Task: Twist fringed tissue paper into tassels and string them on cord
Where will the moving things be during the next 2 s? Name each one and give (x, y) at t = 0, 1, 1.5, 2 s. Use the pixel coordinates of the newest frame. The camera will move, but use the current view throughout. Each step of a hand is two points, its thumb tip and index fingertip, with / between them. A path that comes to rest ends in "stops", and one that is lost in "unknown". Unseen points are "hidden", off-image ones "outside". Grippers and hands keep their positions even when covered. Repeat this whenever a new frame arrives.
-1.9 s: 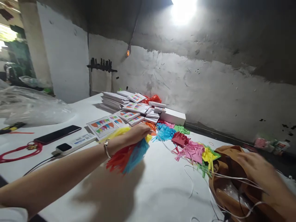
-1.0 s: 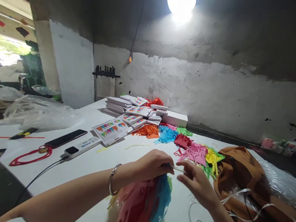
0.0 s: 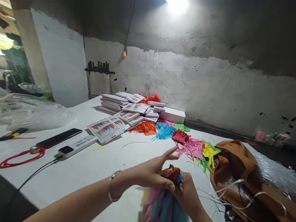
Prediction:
left hand: (171, 190)/(175, 148) (175, 194)/(179, 163) (163, 191)/(171, 149) (172, 194)/(175, 161)
right hand: (166, 177)/(166, 183) (169, 180)/(168, 171) (163, 175)/(163, 177) (165, 167)/(168, 170)

